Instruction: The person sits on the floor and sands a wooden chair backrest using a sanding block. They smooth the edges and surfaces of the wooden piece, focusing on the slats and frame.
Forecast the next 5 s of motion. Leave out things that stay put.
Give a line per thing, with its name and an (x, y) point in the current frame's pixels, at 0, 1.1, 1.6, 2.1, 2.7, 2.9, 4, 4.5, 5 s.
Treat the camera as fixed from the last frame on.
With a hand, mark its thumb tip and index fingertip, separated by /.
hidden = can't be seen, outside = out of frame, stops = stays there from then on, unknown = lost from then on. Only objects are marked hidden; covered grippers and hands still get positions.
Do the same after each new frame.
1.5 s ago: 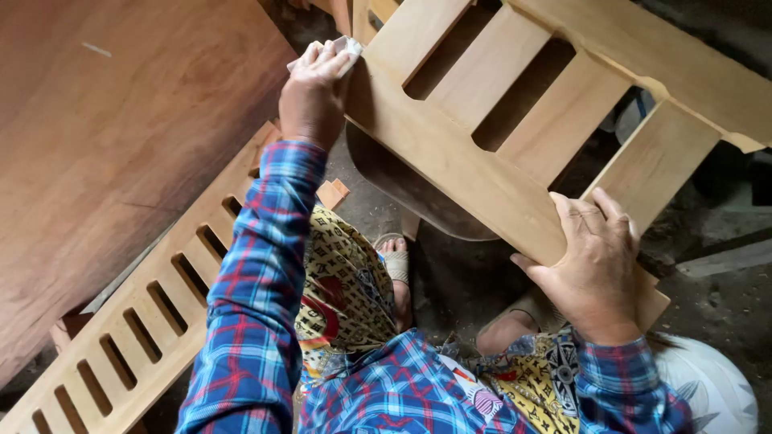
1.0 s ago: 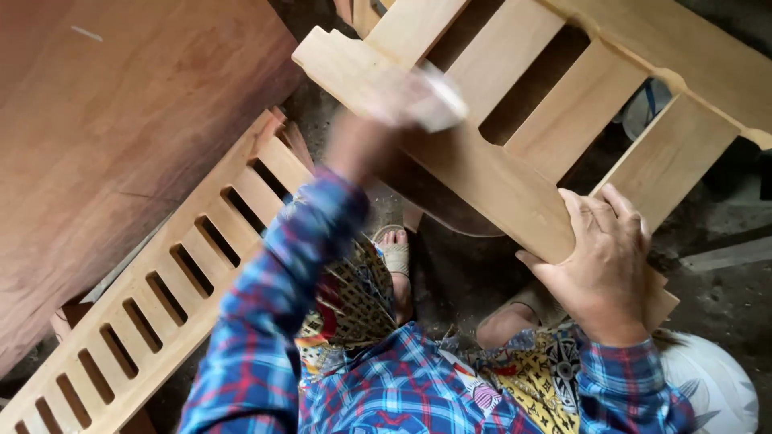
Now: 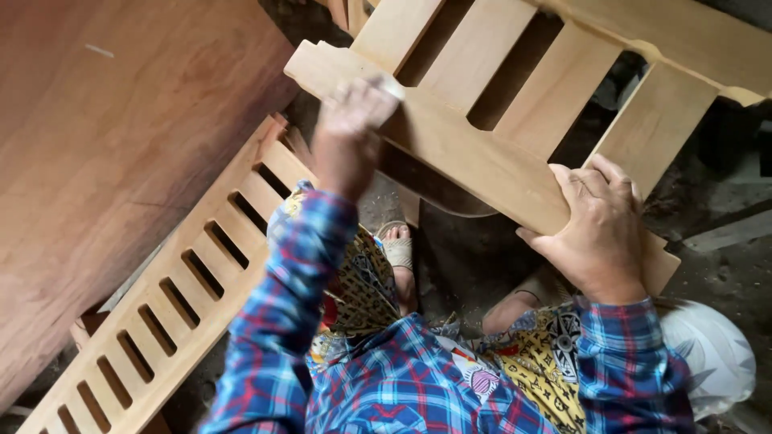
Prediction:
sandpaper sanding block: (379, 95) (441, 130) (537, 211) (352, 81) (346, 75) (496, 161) (391, 88) (543, 212) (415, 131)
left hand: (356, 136)/(391, 94) (400, 137)/(401, 116) (533, 242)/(550, 205) (330, 111)/(368, 74) (343, 116)/(354, 73) (467, 175)/(486, 138) (364, 117)/(382, 76) (539, 250)/(547, 207) (412, 135)/(430, 123)
right hand: (522, 235)/(554, 169) (526, 235)/(554, 172) (538, 219)/(554, 163) (526, 236)/(554, 171) (523, 233)/(554, 168) (518, 229)/(553, 169) (528, 235)/(560, 168) (529, 226)/(560, 169) (526, 234)/(558, 172)

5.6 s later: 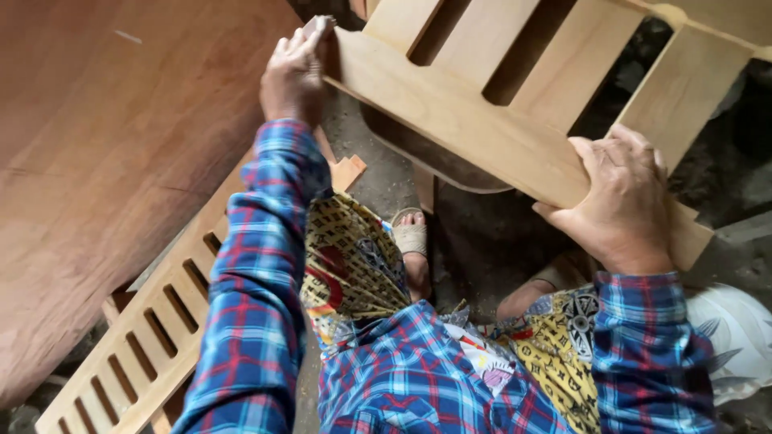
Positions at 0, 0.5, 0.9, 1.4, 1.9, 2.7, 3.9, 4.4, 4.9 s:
wooden chair backrest with four slats: (533, 51) (520, 53) (523, 50) (509, 59) (500, 62) (479, 56) (450, 63) (457, 68) (445, 65)
sandpaper sanding block: (316, 35) (565, 145) (524, 146) (515, 147) (579, 161) (716, 192) (642, 155) (466, 147) (699, 183)
left hand: (320, 46)/(325, 18) (575, 182)/(585, 139) (422, 66)/(422, 37) (422, 88)/(410, 96) (436, 129)/(417, 121) (424, 120)/(426, 115) (416, 107)/(408, 102) (424, 109)/(416, 100) (358, 89)/(352, 76)
right hand: (539, 211)/(572, 143) (552, 177)/(597, 114) (520, 187)/(543, 173) (465, 155)/(521, 139) (531, 168)/(546, 135) (696, 197)/(727, 168) (616, 150)/(618, 123) (434, 180)/(431, 151) (685, 196)/(703, 161)

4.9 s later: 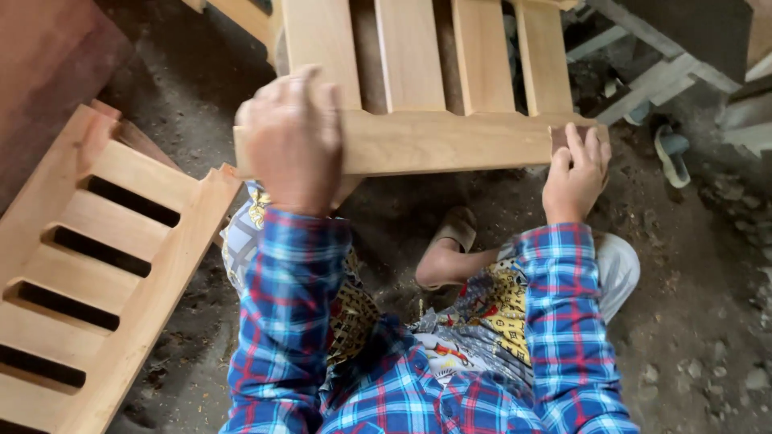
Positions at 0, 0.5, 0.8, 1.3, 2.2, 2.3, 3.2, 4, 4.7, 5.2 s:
wooden chair backrest with four slats: (445, 58) (443, 64) (447, 65) (439, 69) (445, 70) (444, 66) (436, 59) (416, 62) (453, 53) (485, 45)
sandpaper sanding block: (574, 142) (353, 138) (586, 146) (362, 129) (472, 131) (553, 129) (394, 141) (306, 148) (417, 138) (476, 137)
left hand: (333, 86)/(315, 70) (301, 87)/(286, 87) (311, 88)/(294, 82) (309, 86)/(292, 87) (311, 87)/(293, 81) (311, 88)/(292, 80) (178, 97)/(204, 45) (73, 123)/(146, 52) (372, 100)/(354, 62) (492, 161)/(497, 102)
right hand: (569, 153)/(571, 127) (342, 179)/(322, 146) (578, 159)/(577, 133) (348, 158)/(328, 126) (470, 158)/(445, 125) (545, 149)/(533, 117) (361, 173)/(358, 130) (287, 196)/(263, 162) (380, 196)/(379, 134) (483, 139)/(481, 126)

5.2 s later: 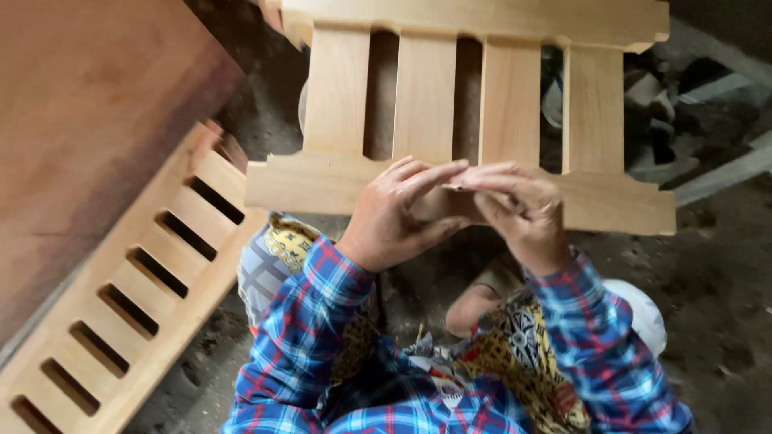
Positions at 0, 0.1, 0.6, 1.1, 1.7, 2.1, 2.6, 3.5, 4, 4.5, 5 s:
sandpaper sanding block: (451, 195) (445, 195) (432, 123) (431, 64) (424, 108) (429, 94) (342, 125) (342, 147) (355, 43) (419, 139) (455, 70)
left hand: (463, 223)/(467, 164) (473, 216)/(474, 174) (425, 134)/(449, 117) (432, 69)/(441, 66) (430, 128)/(437, 115) (433, 112)/(441, 108) (350, 131)/(361, 125) (346, 163)/(354, 168) (355, 50)/(355, 57) (414, 155)/(431, 160) (438, 73)/(448, 85)
right hand: (464, 197)/(461, 184) (455, 207)/(453, 189) (457, 236)/(464, 163) (468, 235)/(460, 167) (471, 222)/(461, 167) (472, 225)/(460, 166) (471, 227)/(459, 165) (468, 225)/(461, 164) (468, 227)/(460, 162) (495, 236)/(512, 165) (517, 240)/(552, 157)

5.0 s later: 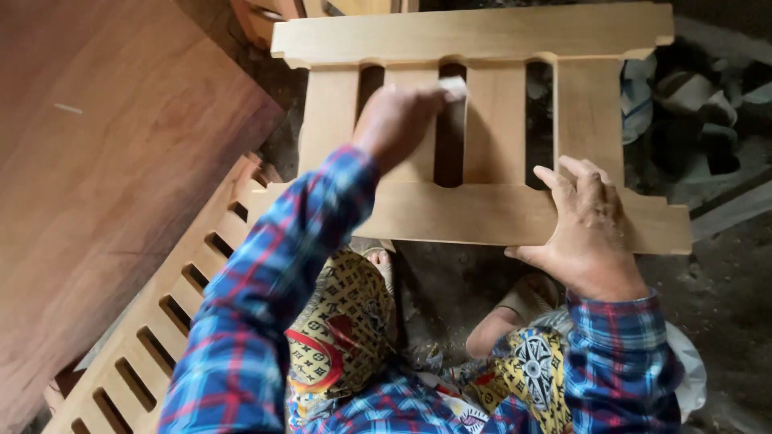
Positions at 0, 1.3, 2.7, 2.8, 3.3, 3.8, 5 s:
wooden chair backrest with four slats: (451, 125) (448, 120) (454, 128) (452, 128) (453, 125) (430, 144) (435, 128)
sandpaper sanding block: (439, 92) (567, 159) (337, 219) (289, 222) (412, 235) (416, 217) (393, 216)
left hand: (422, 96)/(435, 106) (565, 174)/(572, 182) (345, 235)/(343, 213) (298, 243)/(294, 213) (406, 256)/(413, 229) (441, 262)/(428, 217) (304, 175)/(294, 158)
right hand: (512, 256)/(539, 169) (578, 258)/(640, 180) (544, 191)/(584, 148) (544, 192)/(582, 150) (544, 185)/(578, 148) (403, 224)/(407, 195) (355, 234)/(355, 204)

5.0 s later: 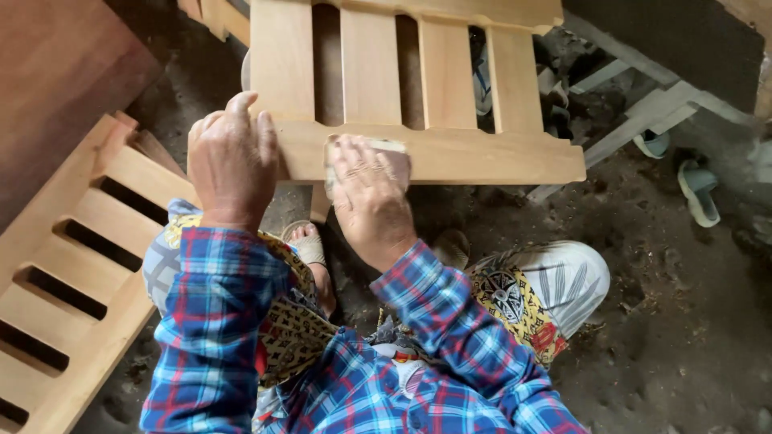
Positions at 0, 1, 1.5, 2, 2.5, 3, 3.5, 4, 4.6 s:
wooden chair backrest with four slats: (409, 75) (404, 72) (400, 74) (395, 79) (393, 91) (379, 97) (381, 98) (396, 95) (406, 78)
sandpaper sanding block: (374, 163) (461, 144) (360, 164) (504, 151) (502, 158) (441, 205) (520, 104) (536, 81) (540, 142)
left hand: (267, 118)/(254, 97) (264, 122)/(255, 97) (264, 130)/(256, 101) (267, 136)/(249, 101) (258, 129)/(236, 99) (289, 127)/(265, 96) (298, 199)/(300, 185) (453, 273)/(455, 241) (361, 244)/(366, 249)
right hand: (331, 185)/(331, 151) (444, 151)/(424, 136) (328, 184)/(318, 156) (468, 211)/(490, 135) (496, 188)/(486, 142) (407, 245)/(401, 196) (537, 121)/(515, 89) (536, 88)/(536, 69) (539, 154)/(541, 142)

